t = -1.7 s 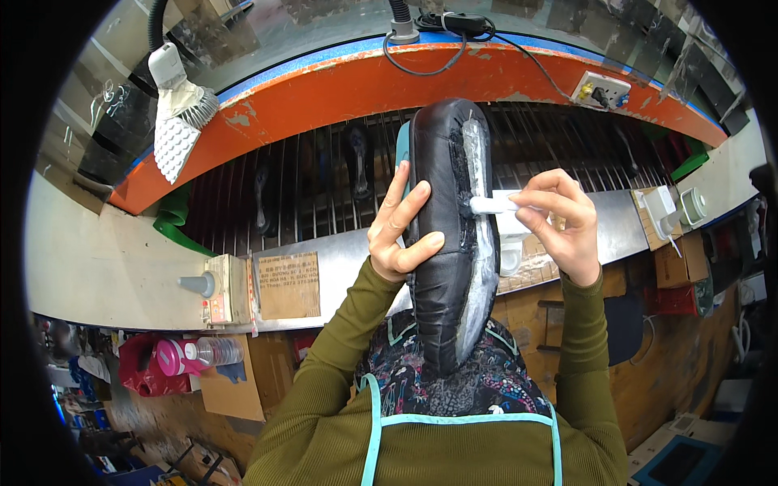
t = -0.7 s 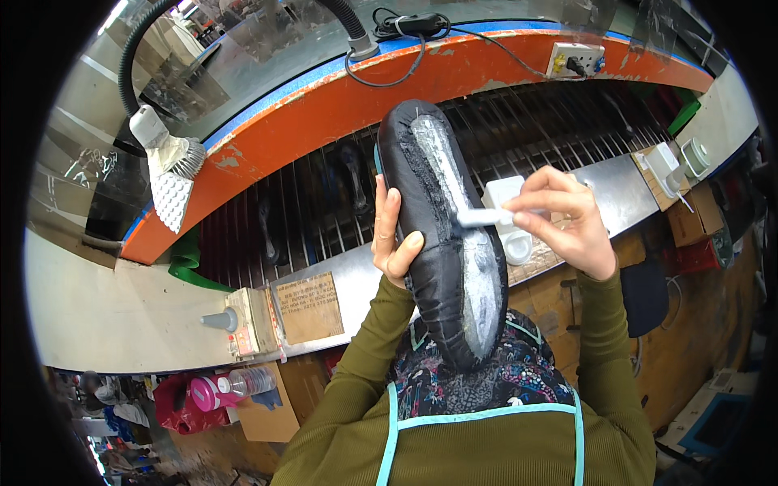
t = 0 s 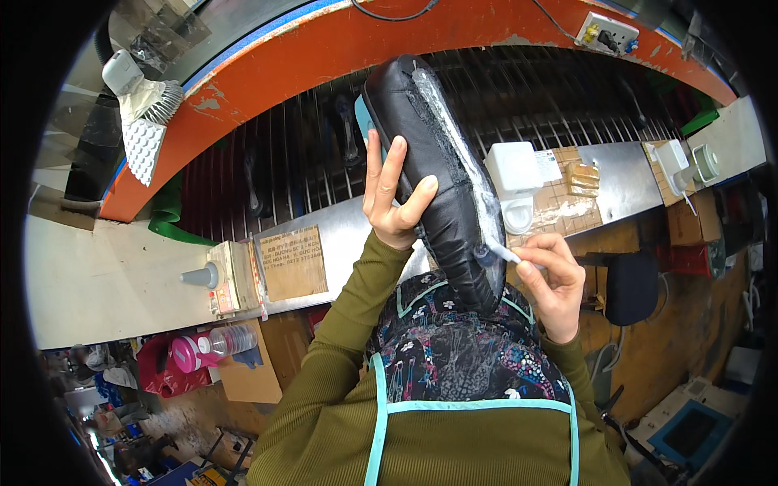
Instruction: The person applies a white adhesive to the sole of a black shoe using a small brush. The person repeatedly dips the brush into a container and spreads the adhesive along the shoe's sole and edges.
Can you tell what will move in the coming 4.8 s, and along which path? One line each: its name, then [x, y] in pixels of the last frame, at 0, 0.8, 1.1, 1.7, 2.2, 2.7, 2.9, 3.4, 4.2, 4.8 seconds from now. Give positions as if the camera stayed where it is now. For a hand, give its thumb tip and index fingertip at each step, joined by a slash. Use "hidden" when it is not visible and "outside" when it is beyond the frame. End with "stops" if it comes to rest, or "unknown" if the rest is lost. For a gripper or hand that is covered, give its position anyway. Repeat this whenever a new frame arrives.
small white glue brush: [506, 254] [500, 199] [505, 225] [512, 240] [517, 249] [504, 218] [500, 211] [508, 229] [510, 214] [514, 229]
left hand: [439, 180]/[434, 178] [443, 184]/[440, 182] [443, 179]/[438, 174] [449, 177]/[440, 159] [439, 181]/[435, 156] [439, 184]/[439, 161] [436, 185]/[436, 162] [428, 179]/[428, 151] [434, 185]/[432, 148] [433, 185]/[427, 143]
right hand: [518, 265]/[517, 248] [521, 211]/[518, 194] [520, 232]/[518, 217] [523, 233]/[519, 216] [529, 263]/[526, 248] [521, 234]/[521, 218] [518, 226]/[518, 210] [518, 238]/[515, 224] [525, 226]/[523, 211] [526, 235]/[523, 221]

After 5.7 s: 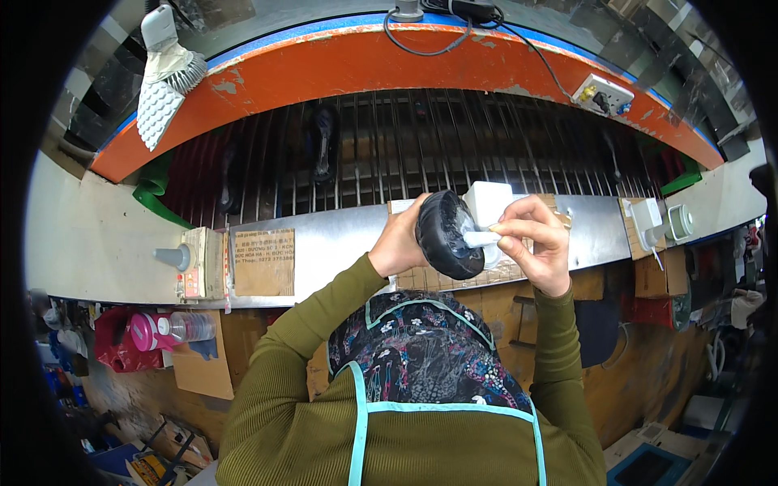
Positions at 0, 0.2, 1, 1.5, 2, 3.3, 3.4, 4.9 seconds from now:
black leather shoe on teal last: [449, 233] [460, 241] [483, 268] [428, 260] [337, 230] [475, 227] [476, 228] [485, 237]
small white glue brush: [489, 238] [491, 231] [509, 248] [514, 265] [505, 262] [515, 213] [516, 210] [531, 205]
left hand: [445, 261]/[445, 201] [458, 288]/[466, 231] [469, 341]/[501, 300] [419, 300]/[447, 253] [275, 218]/[359, 188] [473, 261]/[467, 200] [475, 265]/[467, 200] [478, 239]/[485, 207]
right hand: [496, 240]/[493, 229] [499, 233]/[496, 221] [516, 246]/[513, 231] [517, 271]/[516, 262] [508, 264]/[509, 263] [524, 231]/[529, 216] [526, 228]/[532, 213] [538, 211]/[541, 198]

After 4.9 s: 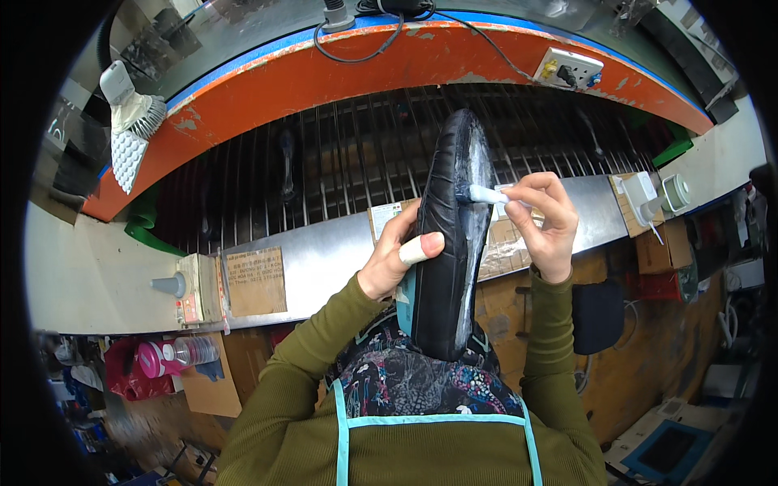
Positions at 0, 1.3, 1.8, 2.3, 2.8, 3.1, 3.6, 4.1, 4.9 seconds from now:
black leather shoe on teal last: [450, 237] [446, 241] [436, 244] [420, 240] [409, 235] [401, 229] [393, 222] [390, 224] [397, 243]
small white glue brush: [496, 197] [488, 232] [479, 218] [460, 240] [452, 220] [448, 237] [449, 263] [455, 282] [454, 279]
left hand: [437, 240]/[451, 205] [428, 219]/[447, 208] [411, 212]/[436, 205] [401, 216]/[412, 209] [396, 217]/[401, 200] [385, 210]/[393, 196] [374, 198]/[386, 185] [365, 188]/[383, 186] [375, 191]/[402, 201]
right hand: [505, 203]/[505, 188] [502, 231]/[502, 217] [490, 230]/[489, 218] [472, 253]/[472, 240] [467, 230]/[466, 217] [461, 243]/[458, 231] [463, 269]/[461, 258] [466, 286]/[462, 274] [464, 279]/[461, 267]

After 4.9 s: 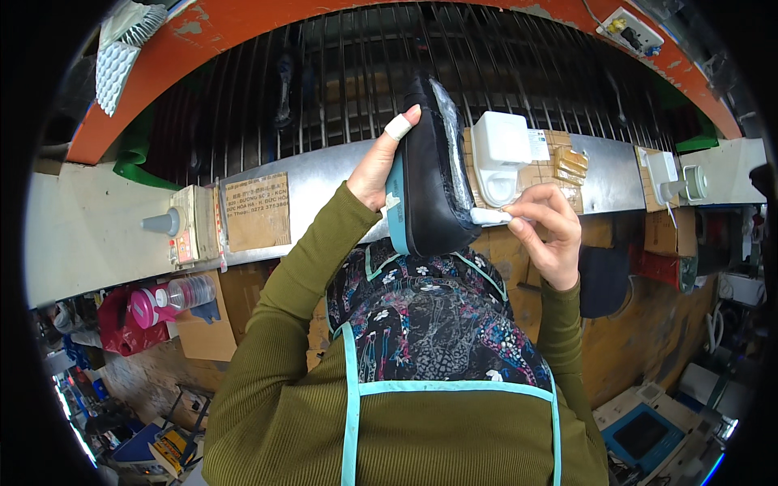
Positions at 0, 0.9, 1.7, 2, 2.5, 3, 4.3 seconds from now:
black leather shoe on teal last: [433, 170] [438, 218] [460, 255] [457, 252] [391, 153] [372, 163] [401, 163]
small white glue brush: [498, 217] [481, 219] [444, 217] [469, 219] [513, 207] [520, 206] [426, 235]
left hand: [415, 108]/[441, 124] [440, 173]/[485, 190] [463, 210]/[492, 279] [461, 198]/[496, 268] [336, 117]/[417, 121] [348, 148]/[388, 143] [354, 125]/[413, 137]
right hand: [509, 220]/[507, 206] [492, 219]/[487, 202] [466, 211]/[455, 196] [490, 209]/[482, 196] [518, 217]/[518, 216] [525, 208]/[526, 208] [433, 243]/[435, 231]

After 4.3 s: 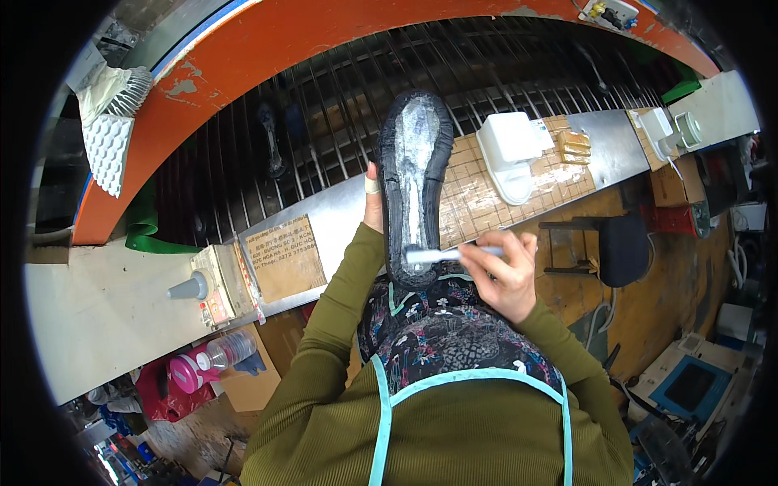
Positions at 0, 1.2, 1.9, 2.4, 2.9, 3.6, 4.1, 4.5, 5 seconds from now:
black leather shoe on teal last: [415, 188] [507, 107] [474, 91] [454, 83] stops
small white glue brush: [456, 254] [579, 131] [490, 79] hidden hidden [617, 139] [535, 206] [527, 194] [529, 206]
black leather shoe on teal last: [591, 68] [591, 68] [591, 68] [591, 68] [586, 78] [595, 118] [426, 187] [400, 195] [497, 187]
left hand: [362, 161]/[419, 160] [465, 110]/[461, 110] [422, 221]/[391, 216] [425, 206]/[394, 207] [408, 252]/[394, 249] [519, 178]/[522, 163] [398, 283]/[328, 190] [383, 222]/[281, 181] [405, 200]/[354, 160]
right hand: [464, 260]/[464, 249] [565, 118]/[571, 124] [466, 100]/[483, 86] [539, 87]/[562, 80] [576, 92]/[592, 75] [609, 184]/[603, 158] [538, 210]/[539, 210] [530, 197]/[531, 194] [530, 204]/[526, 209]

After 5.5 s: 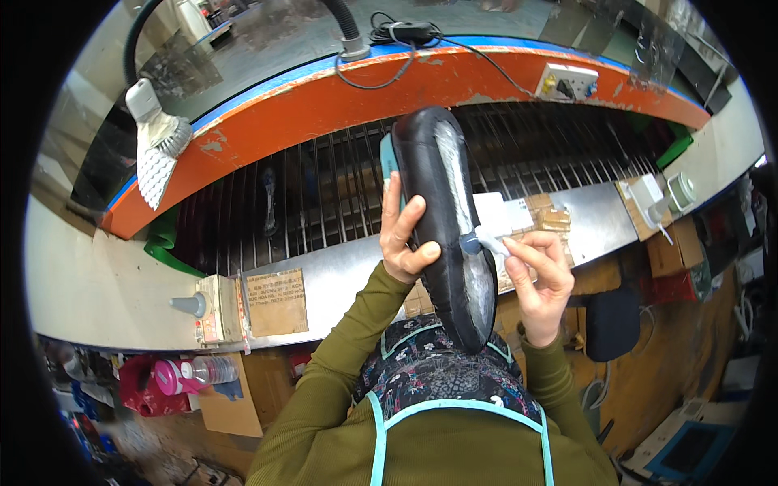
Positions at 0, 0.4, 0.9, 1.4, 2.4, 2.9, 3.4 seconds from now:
small white glue brush: [496, 244] [483, 194] [477, 152] [475, 187] [486, 217] [481, 276] [469, 228]
black leather shoe on teal last: [445, 228] [432, 244] [412, 244] [405, 235] [423, 231] [425, 228] [409, 222]
left hand: [430, 248]/[422, 210] [449, 261]/[442, 246] [444, 263]/[445, 266] [434, 258]/[435, 259] [434, 246]/[428, 232] [434, 244]/[428, 233] [425, 241]/[429, 235]
right hand: [505, 258]/[505, 238] [497, 214]/[495, 193] [492, 166]/[490, 146] [486, 194]/[480, 179] [497, 227]/[494, 211] [490, 287]/[488, 270] [486, 242]/[483, 224]

